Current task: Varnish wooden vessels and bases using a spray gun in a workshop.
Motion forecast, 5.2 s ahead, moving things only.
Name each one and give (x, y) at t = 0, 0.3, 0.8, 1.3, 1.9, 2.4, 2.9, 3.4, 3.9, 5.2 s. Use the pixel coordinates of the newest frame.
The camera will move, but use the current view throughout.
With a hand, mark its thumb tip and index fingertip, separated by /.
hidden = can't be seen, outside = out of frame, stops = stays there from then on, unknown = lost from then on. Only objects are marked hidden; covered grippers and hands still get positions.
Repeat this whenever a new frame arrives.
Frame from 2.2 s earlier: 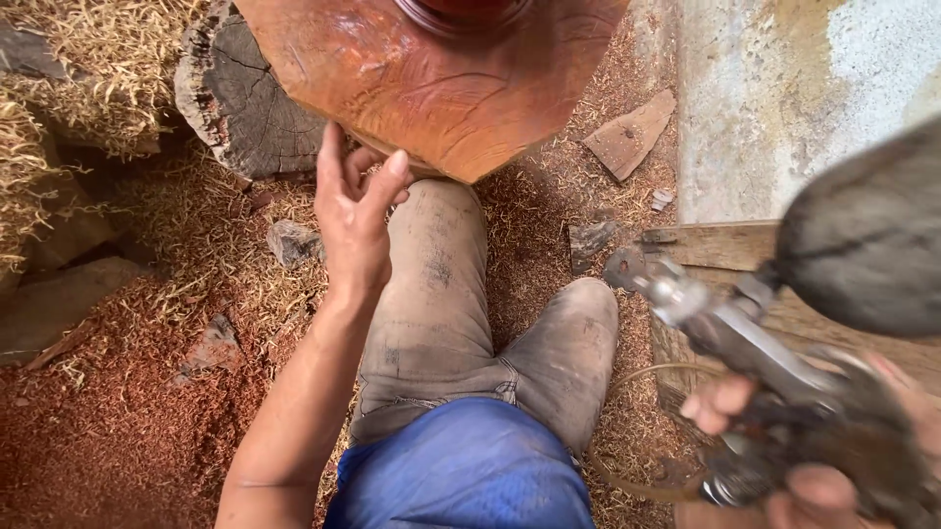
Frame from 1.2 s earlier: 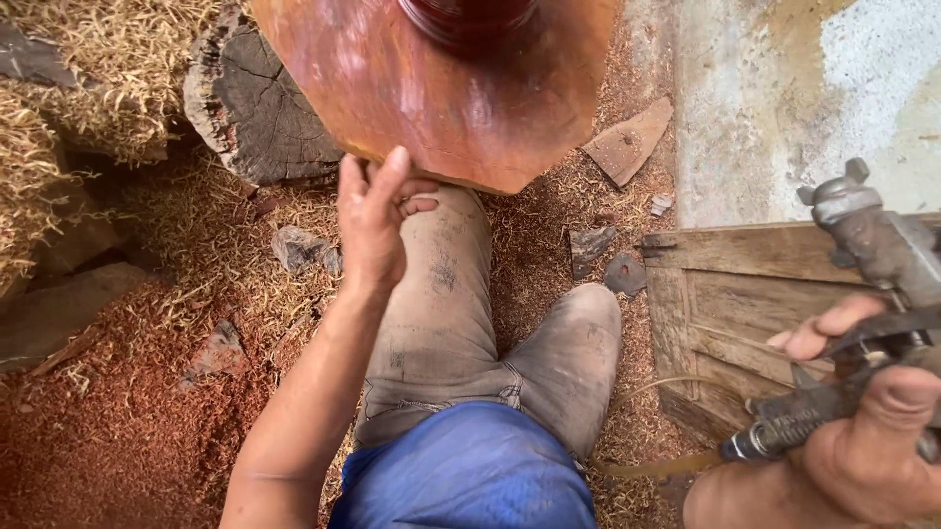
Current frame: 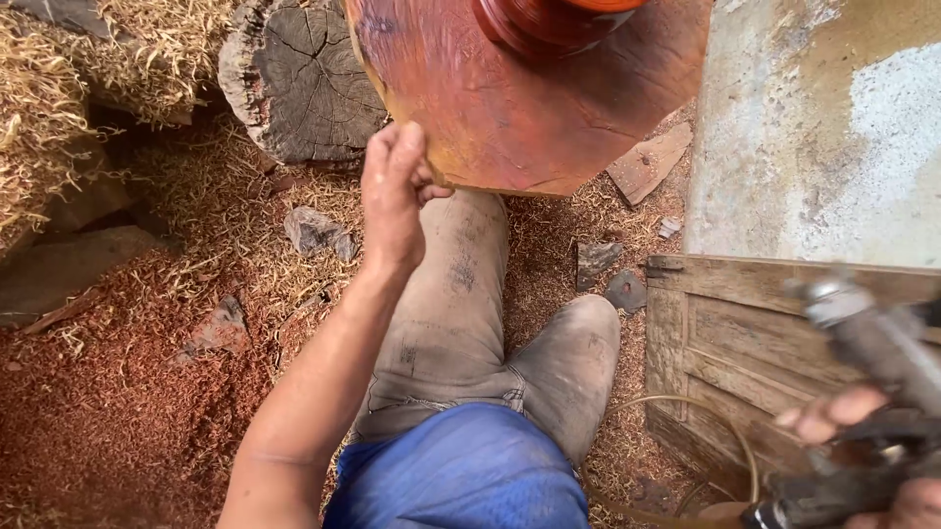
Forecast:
metal spray gun with paint cup: (900, 367) (896, 356) (918, 314) (916, 331) (856, 366) (902, 292) (908, 319) (900, 431) (864, 440) hidden
octagonal wooden turntable: (522, 85) (531, 80) (522, 71) (515, 77) (495, 80) (489, 90) (504, 78) (519, 91) (536, 100) (435, 208)
left hand: (414, 130)/(421, 127) (464, 162)/(429, 130) (478, 172)/(447, 147) (402, 179)/(375, 111) (344, 139)/(345, 100) (339, 117)/(345, 78) (404, 159)/(393, 123) (403, 135)/(413, 128) (414, 152)/(411, 133) (356, 258)/(372, 258)
right hand: (924, 467)/(851, 411) (902, 452)/(861, 394) (928, 420)/(859, 394) (910, 399)/(862, 368) (927, 434)/(822, 375) (929, 376)/(861, 350) outside/(908, 416) (908, 523)/(862, 481) (864, 506)/(812, 463) unknown

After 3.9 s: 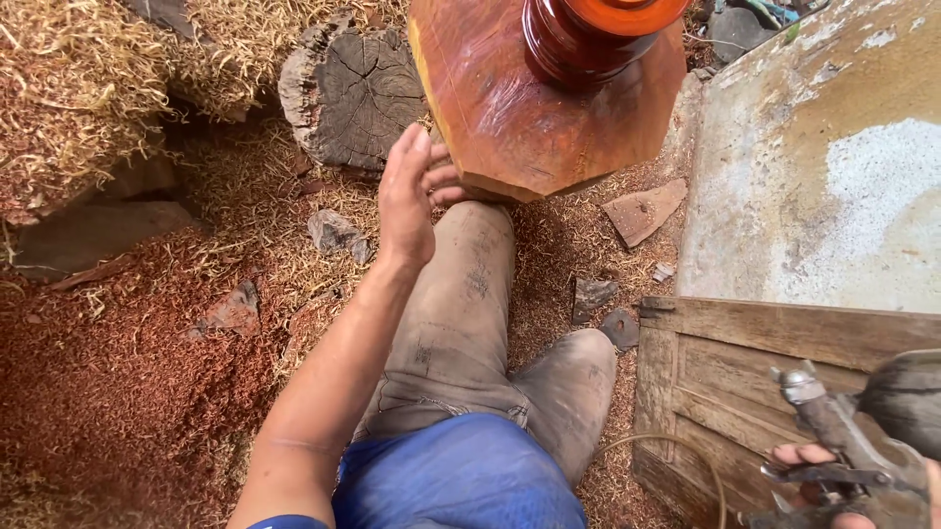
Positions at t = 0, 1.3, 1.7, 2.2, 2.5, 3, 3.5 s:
metal spray gun with paint cup: (860, 448) hidden (652, 484) (668, 525) outside outside (804, 519)
octagonal wooden turntable: (544, 96) (440, 201) stops
glossy ribbed wooden vase: (595, 32) (595, 32) (595, 32) (491, 203) (473, 199) (463, 199) (481, 254)
left hand: (423, 139)/(419, 123) (360, 246)/(375, 247) (417, 419)/(407, 369) (444, 223)/(432, 224) (431, 215)/(423, 216) (422, 214)/(412, 203) (417, 302)/(446, 235)

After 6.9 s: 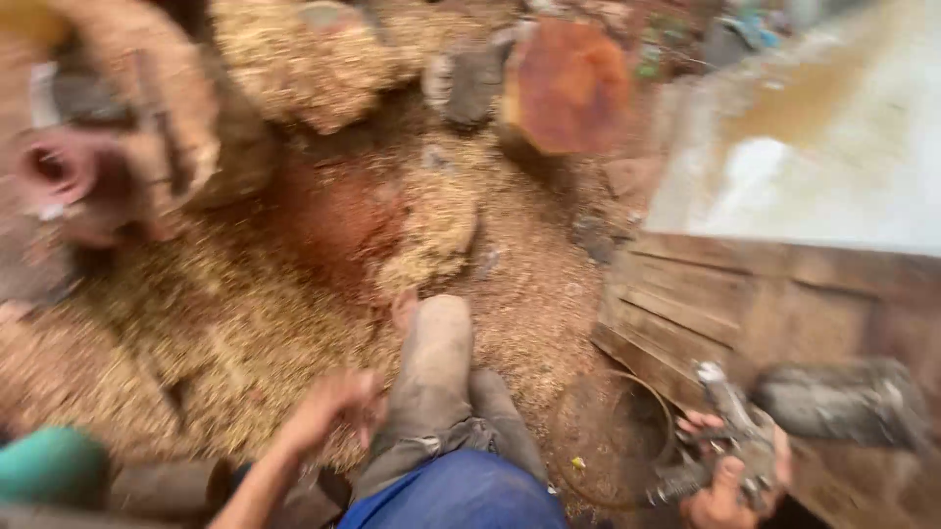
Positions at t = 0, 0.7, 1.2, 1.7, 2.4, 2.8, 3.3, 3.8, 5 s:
metal spray gun with paint cup: (743, 429) (729, 441) (717, 451) outside (870, 453) (855, 322) (863, 303) (859, 323) (884, 312)
carved openwork wooden vessel: (73, 179) (100, 104) (578, 184) (857, 393) (717, 205) (758, 117) (778, 97) (791, 97) (822, 114)
left hand: (362, 382)/(381, 389) (160, 134)/(130, 139) (491, 141)/(523, 141) (767, 336)/(775, 293) (653, 201)/(674, 188) (696, 110)/(717, 112) (737, 60)/(752, 62) (764, 44)/(750, 54) (772, 344)/(781, 341)

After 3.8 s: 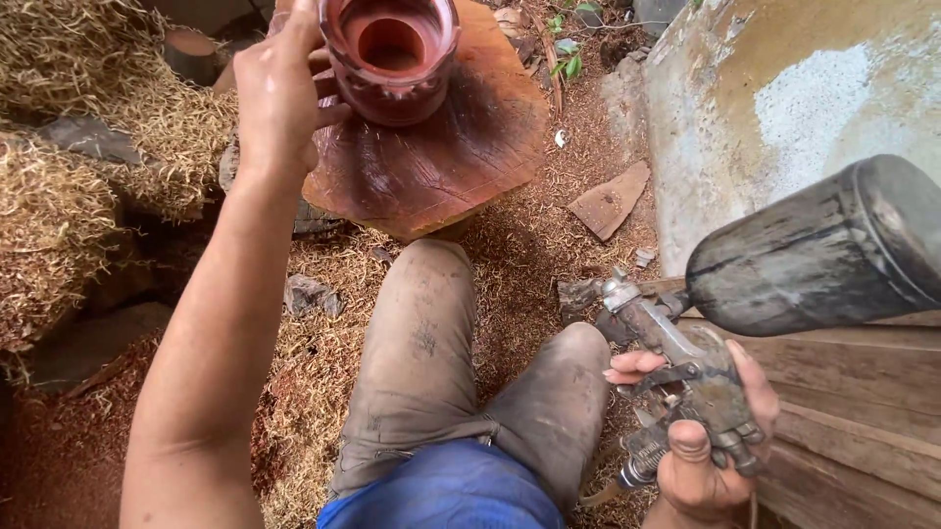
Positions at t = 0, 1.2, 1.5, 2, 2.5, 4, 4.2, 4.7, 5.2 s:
metal spray gun with paint cup: (698, 364) (714, 342) (710, 333) (756, 324) (733, 334) (753, 302) (707, 314) (785, 274) (801, 297)
octagonal wooden turntable: (419, 129) (419, 129) (419, 129) (419, 129) (419, 129) (372, 149) (363, 149) (369, 148) (370, 154)
left hand: outside/(337, 22) (614, 426)/(627, 411) (613, 418)/(625, 404) (597, 392)/(613, 352) (290, 230)/(290, 207) (322, 208)/(308, 178) (309, 186)/(311, 152) (322, 190)/(318, 168) (296, 164)/(315, 160)
right hand: (684, 431)/(735, 352) (689, 406)/(769, 346) (686, 399)/(770, 343) (728, 399)/(823, 339) (738, 401)/(790, 320) (730, 362)/(792, 284) (694, 369)/(754, 286) (754, 327)/(836, 251) (775, 364)/(805, 304)

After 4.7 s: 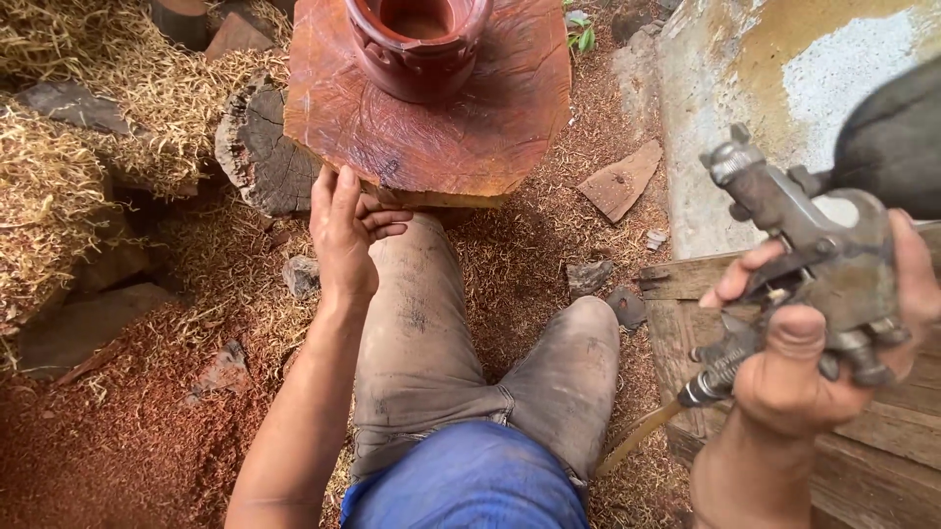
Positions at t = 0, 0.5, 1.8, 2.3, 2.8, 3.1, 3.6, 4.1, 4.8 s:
metal spray gun with paint cup: (826, 250) (843, 272) (881, 273) (794, 310) (745, 319) (788, 262) (819, 227) (796, 267) (838, 312)
octagonal wooden turntable: (426, 103) (432, 109) (438, 89) (412, 87) (412, 84) (414, 78) (407, 81) (396, 84) (419, 85)
left hand: (342, 174)/(333, 155) (316, 147)/(331, 146) (303, 128)/(311, 114) (357, 144)/(332, 122) (341, 136)/(351, 132) (357, 144)/(357, 135) (392, 185)/(384, 171) (323, 149)/(344, 131) (339, 156)/(356, 141)
right hand: (798, 302)/(877, 227) (820, 339)/(845, 281) (856, 368)/(888, 309) (756, 386)/(851, 306) (730, 392)/(789, 309) (771, 342)/(808, 282) (747, 344)/(784, 292) (780, 352)/(819, 284) (831, 418)/(773, 363)

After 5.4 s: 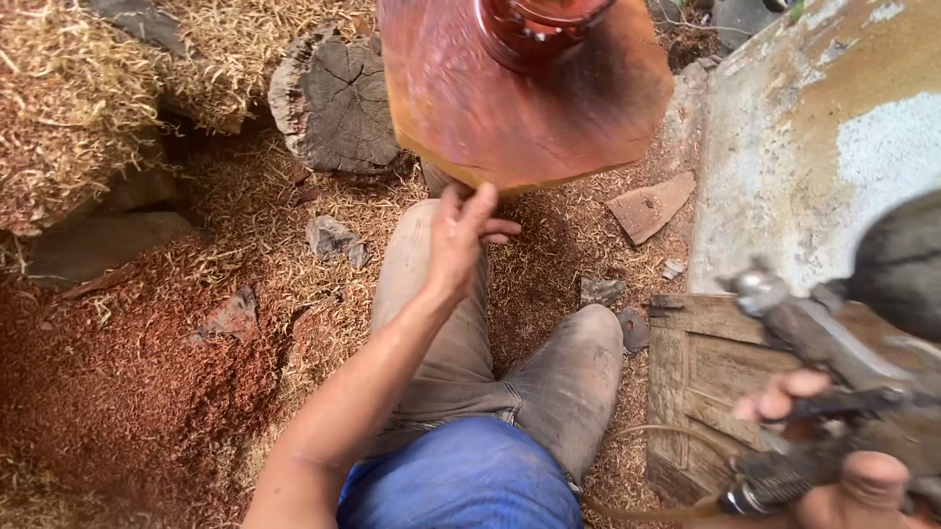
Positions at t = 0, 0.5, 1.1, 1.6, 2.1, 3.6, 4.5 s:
metal spray gun with paint cup: (868, 375) (888, 401) (815, 368) (787, 372) (793, 313) (773, 136) (719, 105)
octagonal wooden turntable: (522, 88) (558, 85) (435, 139) stops
carved openwork wooden vessel: (538, 29) (538, 29) hidden hidden hidden (578, 125) (543, 140)
left hand: (484, 190)/(482, 182) (447, 148)/(466, 148) unknown
right hand: (866, 446)/(836, 391) (900, 472)/(908, 398) (818, 415)/(845, 365) (789, 418)/(812, 377) (719, 330)/(824, 301) (700, 130)/(858, 85) (652, 119)/(785, 21)

